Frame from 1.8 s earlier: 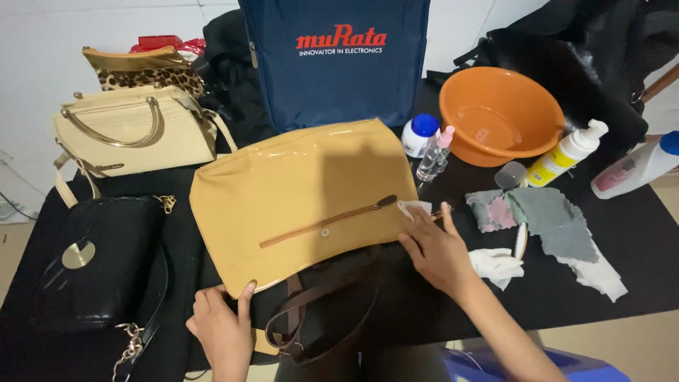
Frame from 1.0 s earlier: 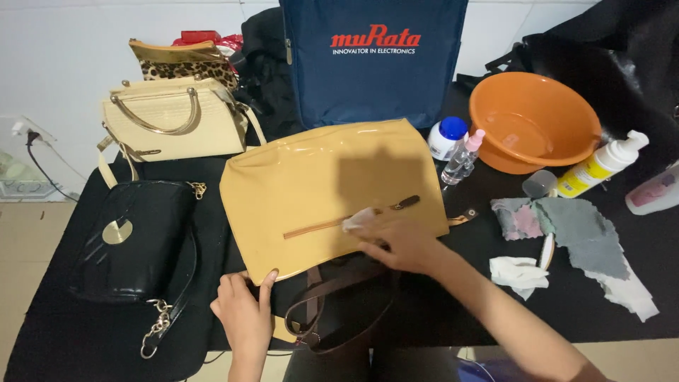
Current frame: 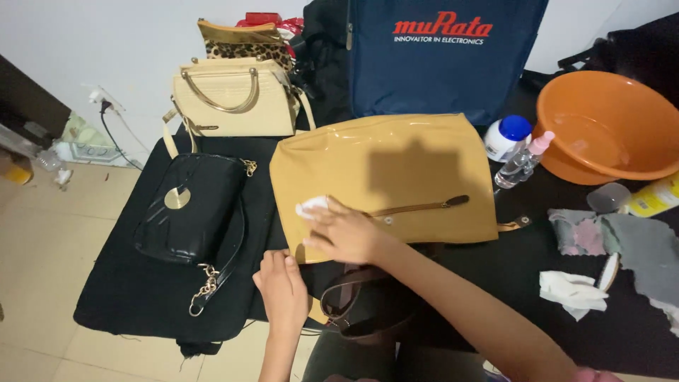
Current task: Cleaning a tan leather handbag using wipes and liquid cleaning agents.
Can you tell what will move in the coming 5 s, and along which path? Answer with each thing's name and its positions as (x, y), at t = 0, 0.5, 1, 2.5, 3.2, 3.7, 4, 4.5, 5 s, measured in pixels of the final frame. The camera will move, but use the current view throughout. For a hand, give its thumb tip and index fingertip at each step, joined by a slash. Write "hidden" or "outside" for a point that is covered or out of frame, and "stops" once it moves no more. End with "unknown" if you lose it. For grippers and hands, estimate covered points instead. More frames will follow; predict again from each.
small white wipe: (312, 207) (301, 220) (291, 176) (286, 171) (405, 133) (324, 142) (316, 193) (427, 126) (377, 117)
left hand: (287, 258)/(295, 260) (288, 258)/(294, 260) (307, 254)/(295, 264) stops
right hand: (305, 244)/(305, 229) (303, 246)/(297, 241) (285, 217)/(285, 197) (285, 205)/(282, 186) (396, 160)/(396, 136) (298, 174)/(306, 159) (313, 223)/(307, 204) (412, 161)/(417, 133) (354, 145)/(363, 123)

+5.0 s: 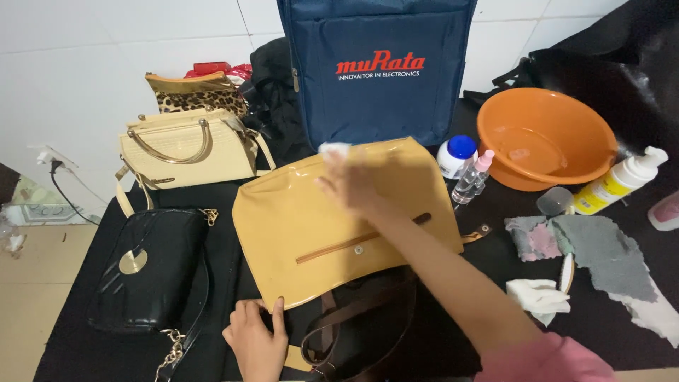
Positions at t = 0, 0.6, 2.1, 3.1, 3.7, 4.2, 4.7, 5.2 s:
small white wipe: (334, 151) (331, 159) (384, 143) (380, 157) (310, 183) (398, 157) (423, 149) (419, 137)
right hand: (316, 181)/(322, 158) (321, 191)/(317, 164) (373, 169)/(376, 147) (373, 184)/(371, 161) (300, 215)/(301, 192) (372, 186)/(387, 159) (398, 185)/(384, 166) (387, 164)/(412, 135)

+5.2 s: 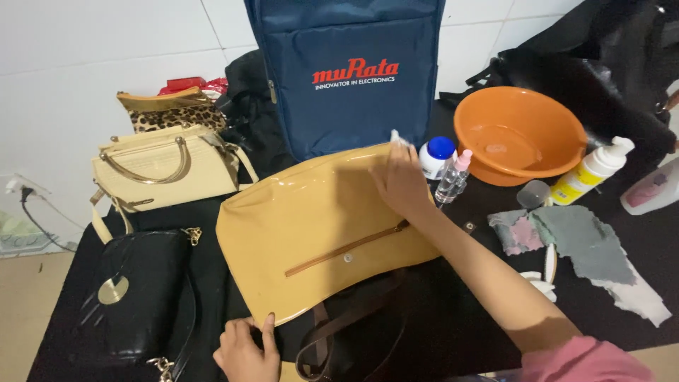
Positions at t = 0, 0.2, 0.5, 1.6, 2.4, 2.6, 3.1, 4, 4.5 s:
small white wipe: (398, 140) (413, 161) (407, 182) (400, 159) (319, 215) (386, 171) (254, 247) (304, 212) (249, 223)
right hand: (369, 168)/(391, 138) (385, 193)/(404, 162) (385, 202)/(394, 183) (380, 187)/(397, 156) (308, 253)/(308, 216) (359, 202)/(371, 170) (241, 294)/(244, 258) (299, 246)/(292, 222) (241, 262)/(239, 229)

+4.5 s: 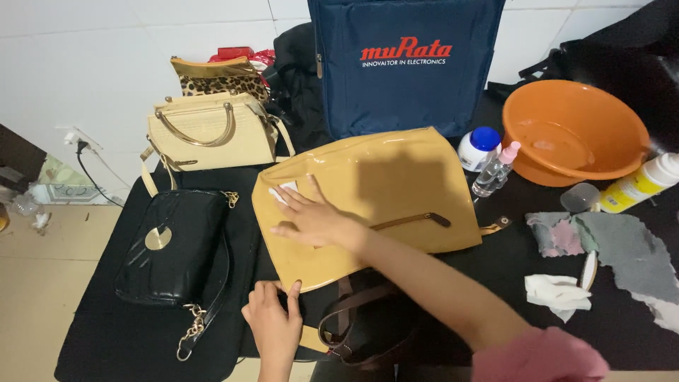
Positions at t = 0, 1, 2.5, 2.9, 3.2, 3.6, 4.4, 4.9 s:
small white wipe: (284, 192) (338, 160) (402, 129) (385, 174) (442, 152) (341, 183) (306, 178) (309, 171)
right hand: (275, 228)/(273, 198) (324, 180)/(338, 152) (365, 149)/(398, 127) (378, 204)/(374, 178) (406, 185)/(429, 153) (325, 213)/(326, 207) (279, 215)/(295, 186) (290, 206)/(299, 184)

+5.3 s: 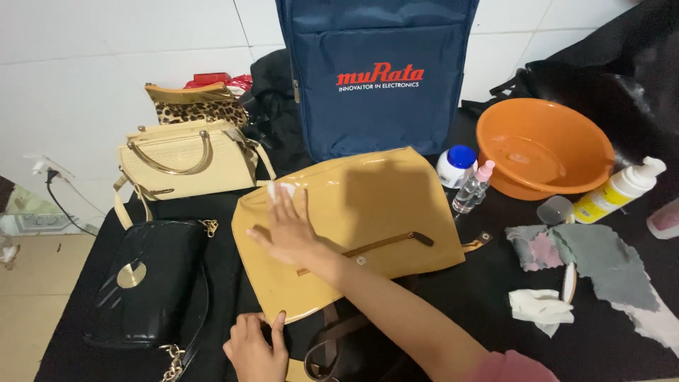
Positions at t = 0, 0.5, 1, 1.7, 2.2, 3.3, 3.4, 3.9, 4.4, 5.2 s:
small white wipe: (280, 190) (375, 192) (449, 238) (352, 268) (343, 258) (298, 250) (314, 224) (392, 206) (418, 198) (448, 232)
left hand: (279, 315)/(267, 327) (279, 315)/(265, 326) (279, 313)/(266, 326) (279, 315)/(267, 327) (280, 315)/(267, 324) (272, 313)/(272, 328) (282, 312)/(271, 332) (283, 314)/(269, 327) (275, 302)/(266, 319) (281, 294)/(267, 290)
right hand: (248, 232)/(265, 196) (373, 225)/(369, 214) (423, 273)/(435, 236) (341, 308)/(339, 276) (311, 306)/(329, 261) (296, 286)/(296, 267) (291, 268)/(300, 241) (365, 240)/(374, 233) (390, 223)/(396, 198) (427, 255)/(435, 243)

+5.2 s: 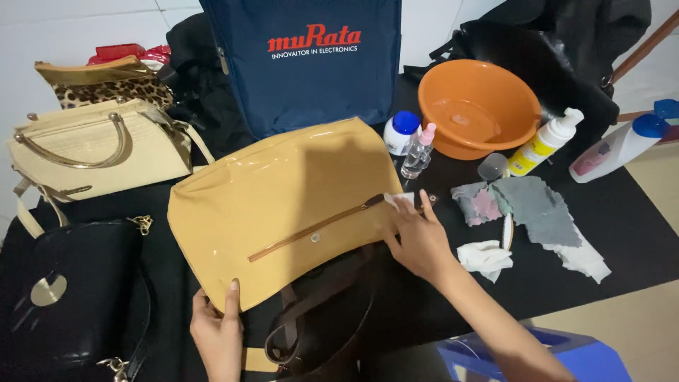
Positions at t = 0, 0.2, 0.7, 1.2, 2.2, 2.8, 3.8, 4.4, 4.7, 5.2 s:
small white wipe: (399, 199) (394, 174) (393, 176) (392, 172) (473, 91) (460, 113) hidden hidden hidden (492, 71)
left hand: (232, 285)/(217, 283) (233, 286)/(220, 280) (233, 282)/(217, 275) (234, 283)/(218, 272) (233, 284)/(211, 273) (235, 288)/(207, 277) (234, 284)/(213, 272) (234, 282)/(213, 271) (234, 279)/(214, 272) (208, 282)/(195, 285)
right hand: (380, 225)/(387, 212) (372, 204)/(383, 175) (375, 205)/(384, 176) (374, 206)/(383, 175) (470, 109)/(471, 110) (460, 112)/(464, 116) (473, 55)/(480, 92) (536, 6)/(518, 42) (481, 54)/(490, 80) (481, 81)/(480, 69)

